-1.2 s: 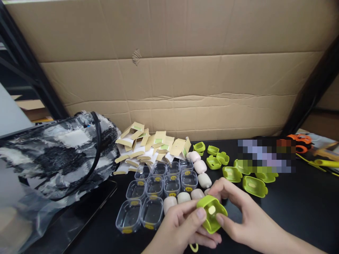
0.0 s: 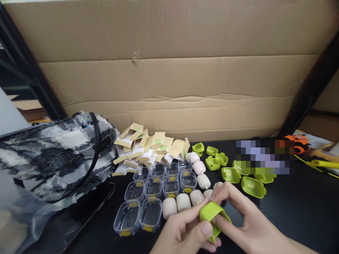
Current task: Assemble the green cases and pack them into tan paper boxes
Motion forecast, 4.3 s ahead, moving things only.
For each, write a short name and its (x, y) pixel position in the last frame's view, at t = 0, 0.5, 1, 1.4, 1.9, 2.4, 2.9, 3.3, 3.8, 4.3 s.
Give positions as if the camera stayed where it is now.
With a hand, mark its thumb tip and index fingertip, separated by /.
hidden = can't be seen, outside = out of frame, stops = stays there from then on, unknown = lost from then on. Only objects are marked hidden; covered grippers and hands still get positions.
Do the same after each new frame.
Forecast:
green plastic case: (215, 220) (235, 146) (235, 156) stops
green plastic case: (212, 164) (212, 164) (212, 164) (212, 164) (205, 177) (188, 203) (183, 198) (190, 198) (200, 205) (199, 199)
yellow loop strap: hidden hidden hidden hidden hidden hidden hidden hidden (222, 171) (218, 187)
left hand: (216, 223)/(214, 195) (208, 217)/(211, 202) (202, 211)/(196, 188) (203, 212)/(202, 199) (191, 198)/(187, 181) (183, 187)/(187, 178) (180, 184)/(184, 174) (185, 187)/(184, 174) (201, 199)/(198, 187) (204, 204)/(196, 187)
right hand: (213, 208)/(216, 211) (233, 139)/(236, 142) (233, 150)/(235, 152) (215, 163)/(215, 163) (220, 180)/(210, 184) (213, 214)/(209, 215) (200, 218)/(196, 221) (213, 178)/(210, 180) (219, 176)/(214, 167) (217, 193)/(213, 185)

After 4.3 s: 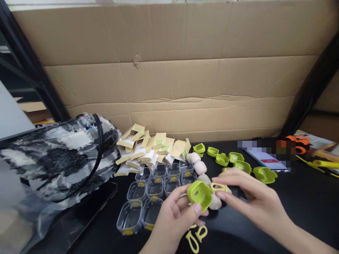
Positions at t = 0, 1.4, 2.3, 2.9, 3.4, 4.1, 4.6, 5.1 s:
green plastic case: (200, 195) (198, 197) (198, 198) (206, 204) (202, 204) (212, 213) (212, 215) (216, 208)
yellow loop strap: (219, 187) (206, 200) (213, 196) (211, 206) (205, 203) (210, 213) hidden hidden
left hand: (205, 203)/(198, 187) (210, 208)/(208, 194) (209, 210)/(202, 194) (218, 225)/(210, 209) (208, 211)/(205, 192) (216, 228)/(214, 198) (219, 234)/(213, 196) (213, 222)/(198, 183)
right hand: (218, 193)/(214, 184) (218, 204)/(207, 203) (216, 196)/(213, 196) (212, 199)/(212, 206) (218, 203)/(208, 190) (212, 208)/(210, 201) (209, 208)/(210, 204) (211, 197)/(210, 193)

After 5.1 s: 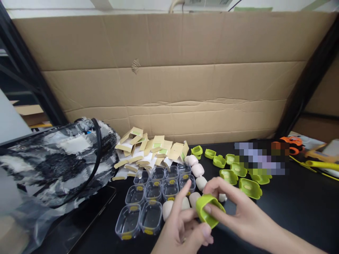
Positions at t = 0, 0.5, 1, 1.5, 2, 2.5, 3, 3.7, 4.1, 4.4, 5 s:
green plastic case: (210, 210) (208, 162) (209, 167) stops
green plastic case: (197, 150) (197, 150) (197, 150) (197, 152) (186, 187) (191, 191) (188, 189) (198, 202) (196, 201) (196, 200) (195, 196)
yellow loop strap: (199, 237) (199, 237) (199, 237) (199, 237) (199, 237) (209, 242) (207, 239) (206, 190) (197, 201) (196, 200) (195, 197)
left hand: (209, 224)/(196, 185) (201, 220)/(203, 204) (205, 227)/(207, 216) (189, 200)/(194, 190) (185, 187)/(192, 180) (194, 196)/(199, 185) (185, 188)/(191, 183) (199, 202)/(205, 195) (203, 205)/(205, 191) (207, 211)/(207, 189) (200, 204)/(198, 185)
right hand: (208, 199)/(207, 196) (207, 159)/(210, 157) (201, 151)/(200, 147) (200, 159)/(197, 146) (208, 228)/(209, 231) (213, 243)/(210, 249) (210, 242)/(212, 243) (213, 194)/(210, 195) (210, 208)/(199, 207) (218, 217)/(196, 208) (207, 198)/(200, 189)

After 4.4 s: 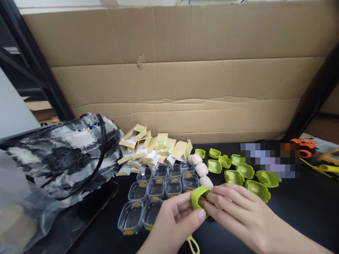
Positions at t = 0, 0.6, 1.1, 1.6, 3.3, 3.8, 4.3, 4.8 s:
green plastic case: (201, 199) (199, 195) (204, 199) (207, 205) (222, 148) (223, 148) stops
green plastic case: (215, 153) (215, 153) (215, 153) (215, 153) (215, 153) (214, 153) hidden (190, 191)
left hand: (212, 211)/(212, 189) (205, 204)/(202, 184) (210, 213)/(208, 189) (211, 220)/(209, 189) (196, 204)/(197, 189) unknown
right hand: (224, 218)/(199, 207) (212, 198)/(205, 188) (209, 201)/(208, 193) (209, 199)/(211, 198) (222, 146)/(223, 144) (211, 147)/(211, 143) (209, 174)/(208, 156) (198, 241)/(192, 236)

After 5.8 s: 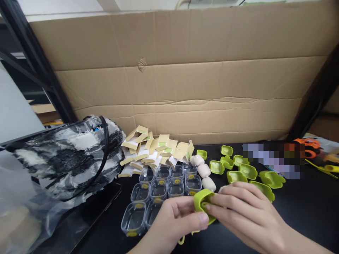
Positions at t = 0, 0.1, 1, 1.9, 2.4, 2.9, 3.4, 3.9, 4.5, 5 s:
green plastic case: (205, 205) (205, 206) (207, 206) (214, 155) stops
green plastic case: (202, 155) (202, 155) (202, 155) (202, 155) (202, 155) (201, 145) (191, 190) (197, 186) (195, 190) (205, 203)
yellow loop strap: hidden hidden (209, 207) (218, 149) hidden hidden hidden hidden hidden hidden
left hand: (213, 217)/(215, 202) (214, 220)/(216, 204) (214, 221)/(215, 194) (212, 237)/(198, 183) unknown
right hand: (221, 213)/(205, 210) (229, 221)/(205, 212) (211, 204)/(205, 189) (214, 151)/(215, 149) (213, 147)/(212, 144) (200, 147)/(200, 141) (213, 197)/(206, 179) (200, 231)/(199, 229) (216, 239)/(215, 253) (223, 221)/(206, 217)

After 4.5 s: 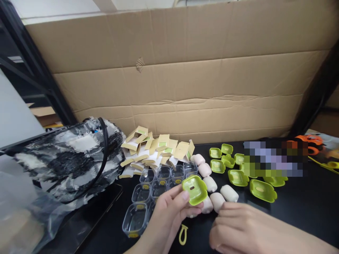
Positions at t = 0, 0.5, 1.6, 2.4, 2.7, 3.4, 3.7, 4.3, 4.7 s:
green plastic case: (194, 190) (205, 204) (202, 201) (207, 210) (208, 208) (206, 143) (201, 152) stops
green plastic case: (228, 161) (228, 161) (228, 161) (228, 161) (228, 161) (228, 161) (228, 161) (228, 160) (209, 175)
left hand: (193, 189)/(200, 188) (211, 215)/(217, 202) (207, 210)/(208, 190) (217, 224)/(217, 196) (215, 222)/(215, 192) (213, 230)/(217, 208) (218, 235)/(217, 221) (207, 222)/(210, 223) (197, 201)/(198, 185)
right hand: (218, 239)/(217, 253) (224, 221)/(206, 217) (213, 205)/(201, 192) (208, 204)/(203, 197) (208, 199)/(204, 199) (203, 139)/(204, 138) (199, 146)/(198, 142) (226, 162)/(230, 161) (225, 176)/(218, 179)

